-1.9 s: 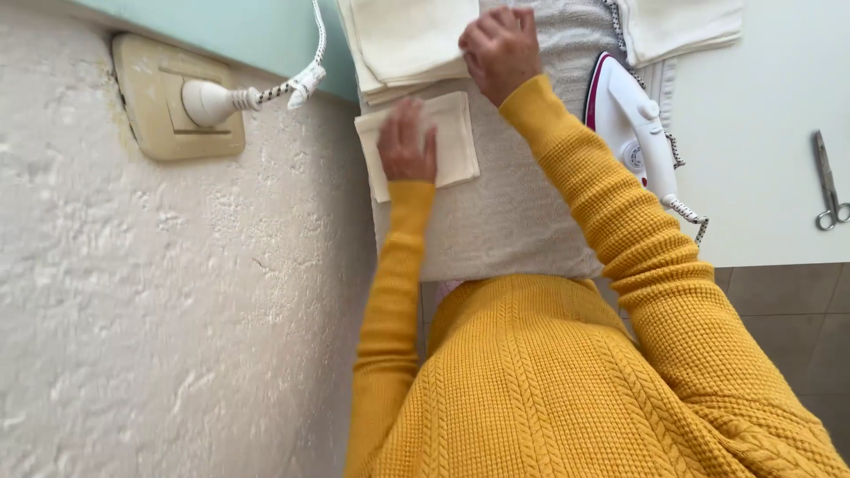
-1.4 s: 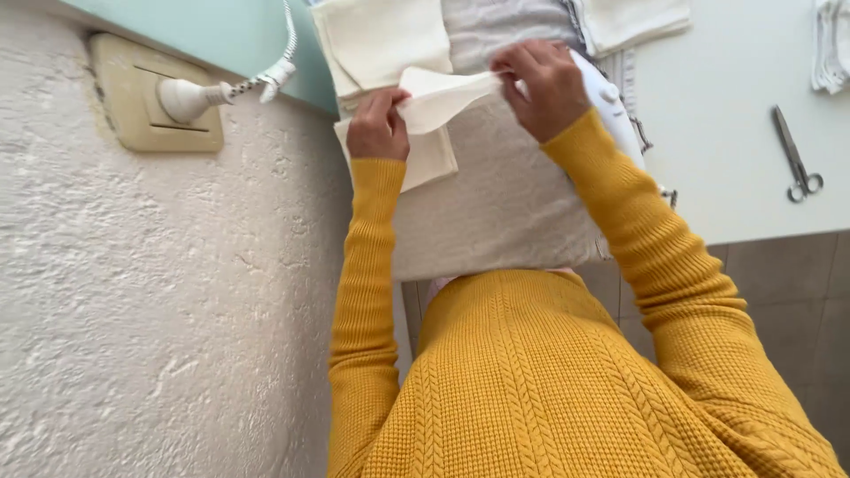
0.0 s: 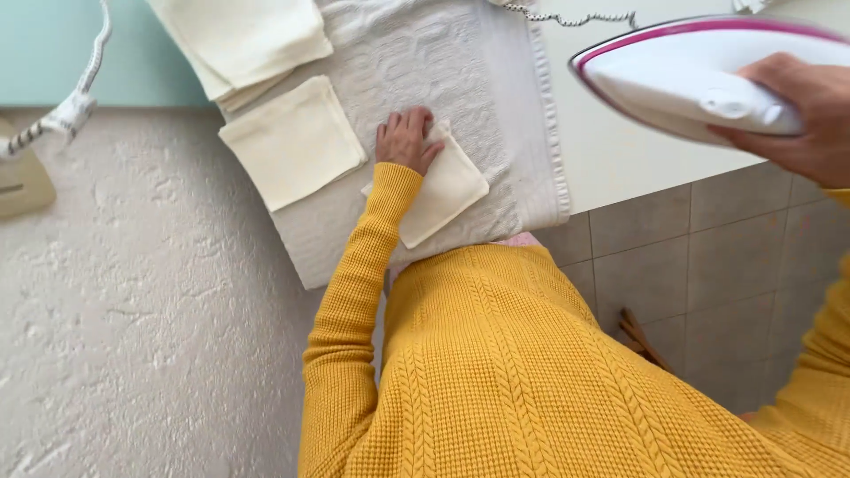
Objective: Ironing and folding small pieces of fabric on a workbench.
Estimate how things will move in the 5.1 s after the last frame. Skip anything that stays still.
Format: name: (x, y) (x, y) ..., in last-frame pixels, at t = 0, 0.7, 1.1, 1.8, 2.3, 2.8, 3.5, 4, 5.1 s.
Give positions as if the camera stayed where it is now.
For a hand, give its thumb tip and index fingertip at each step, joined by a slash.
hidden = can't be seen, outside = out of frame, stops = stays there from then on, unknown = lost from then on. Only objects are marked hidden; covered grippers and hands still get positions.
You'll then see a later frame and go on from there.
white and magenta iron: (717, 82) (671, 90) (561, 103) (427, 151) (424, 162) (434, 168) (435, 172) (427, 152) (419, 142)
small white fabric square: (432, 187) (444, 162) (447, 115) (441, 126) stops
left hand: (441, 146)/(428, 122) (458, 115)/(452, 104) (414, 92)/(382, 55) (397, 187)/(381, 171) (401, 207)/(400, 198) (403, 209)/(400, 200) (409, 200)/(405, 198) (410, 199)/(407, 198) (410, 195)/(399, 186)
right hand: (713, 135)/(728, 85) (671, 130)/(687, 81) (558, 124)/(582, 89) (427, 158)/(450, 130) (424, 168)/(446, 143) (424, 166)/(450, 147) (430, 171)/(455, 150) (424, 152)/(449, 132) (422, 144)/(451, 125)

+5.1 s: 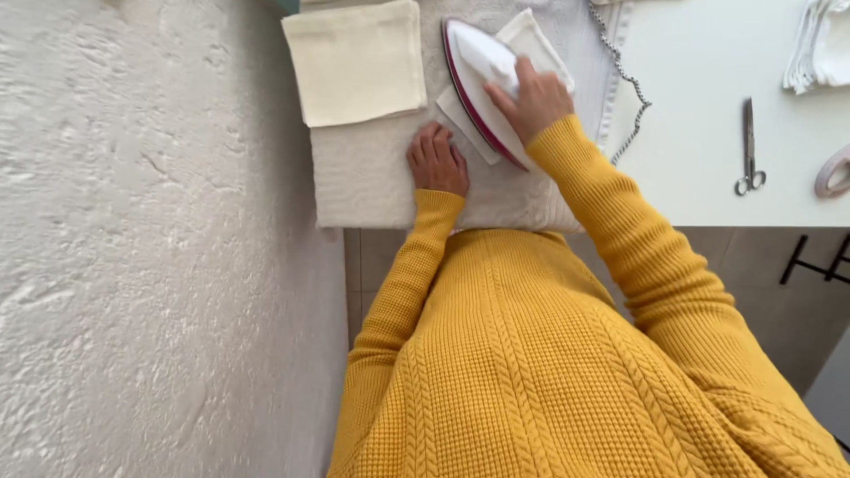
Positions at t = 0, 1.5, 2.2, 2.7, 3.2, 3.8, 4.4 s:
white and magenta iron: (489, 89) (514, 79) (518, 58) (533, 55) (582, 94) (640, 116) (554, 89)
small white fabric square: (507, 84) (502, 89) (504, 85) (503, 84) (504, 90) (510, 35) (490, 94)
left hand: (452, 146)/(447, 131) (491, 118)/(468, 84) (493, 116)/(468, 75) (494, 112)/(467, 71) (492, 91)/(460, 48) (516, 75)/(523, 49) (491, 133)/(506, 114)
right hand: (490, 92)/(523, 83) (510, 76)/(539, 66) (516, 49)/(549, 46) (529, 44)/(557, 39) (587, 82)/(612, 82) (643, 104)/(662, 112) (547, 88)/(581, 73)

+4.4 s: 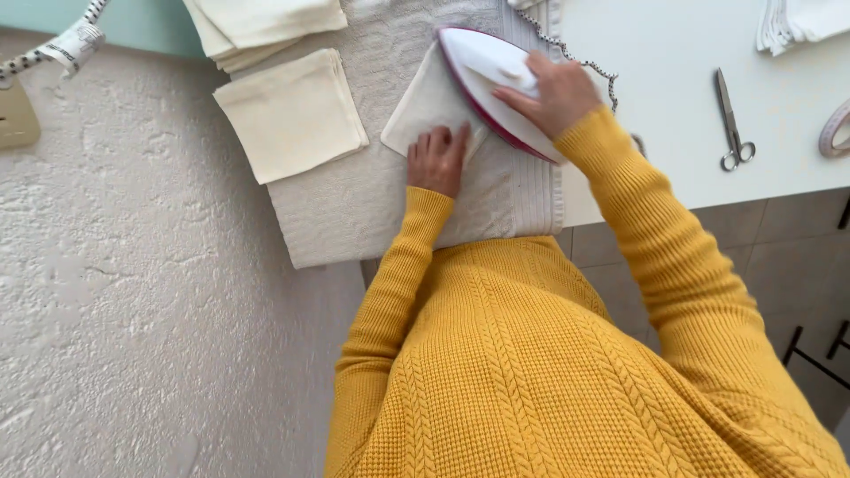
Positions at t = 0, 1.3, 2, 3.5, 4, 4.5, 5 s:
white and magenta iron: (503, 90) (449, 81) (461, 91) (433, 139) (414, 144) (422, 146) (427, 144)
left hand: (454, 142)/(464, 121) (434, 136)/(418, 109) (438, 134)/(414, 108) (408, 183)/(381, 166) stops
right hand: (495, 92)/(529, 68) (444, 89)/(476, 64) (456, 94)/(483, 72) (431, 145)/(458, 127) (416, 152)/(445, 132) (422, 153)/(448, 129) (421, 141)/(450, 119)

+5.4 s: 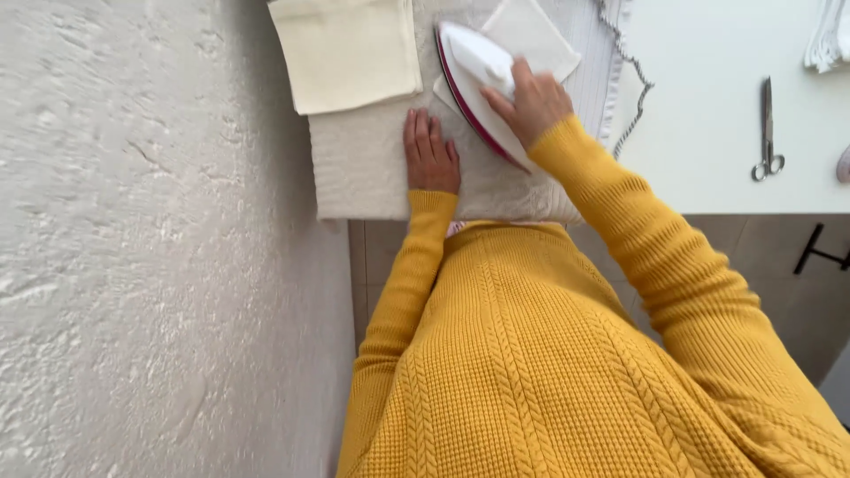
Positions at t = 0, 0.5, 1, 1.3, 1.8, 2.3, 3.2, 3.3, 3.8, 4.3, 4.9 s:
white and magenta iron: (485, 90) (496, 88) (497, 67) (501, 64) (513, 62) (513, 68) (528, 53) (527, 46) (541, 44) (559, 39) (633, 88)
small white fabric square: (513, 62) (513, 62) (513, 62) (513, 62) (513, 62) (503, 77) (502, 68) (501, 65) (505, 63) (511, 60) (515, 84)
left hand: (448, 138)/(432, 117) (449, 140)/(433, 116) (451, 138)/(434, 115) (450, 138)/(433, 115) (451, 138)/(435, 114) (474, 119)/(461, 84) (475, 112)/(465, 73) (482, 102)/(472, 66) (490, 84)/(480, 41) (493, 81)/(484, 37) (513, 56)/(506, 48)
right hand: (486, 94)/(515, 79) (492, 80)/(525, 73) (494, 61)/(529, 54) (498, 59)/(534, 56) (511, 58)/(539, 50) (510, 54)/(545, 39) (528, 41)/(561, 29) (530, 44)/(558, 37) (542, 33)/(572, 28) (558, 23)/(587, 19) (638, 78)/(657, 87)

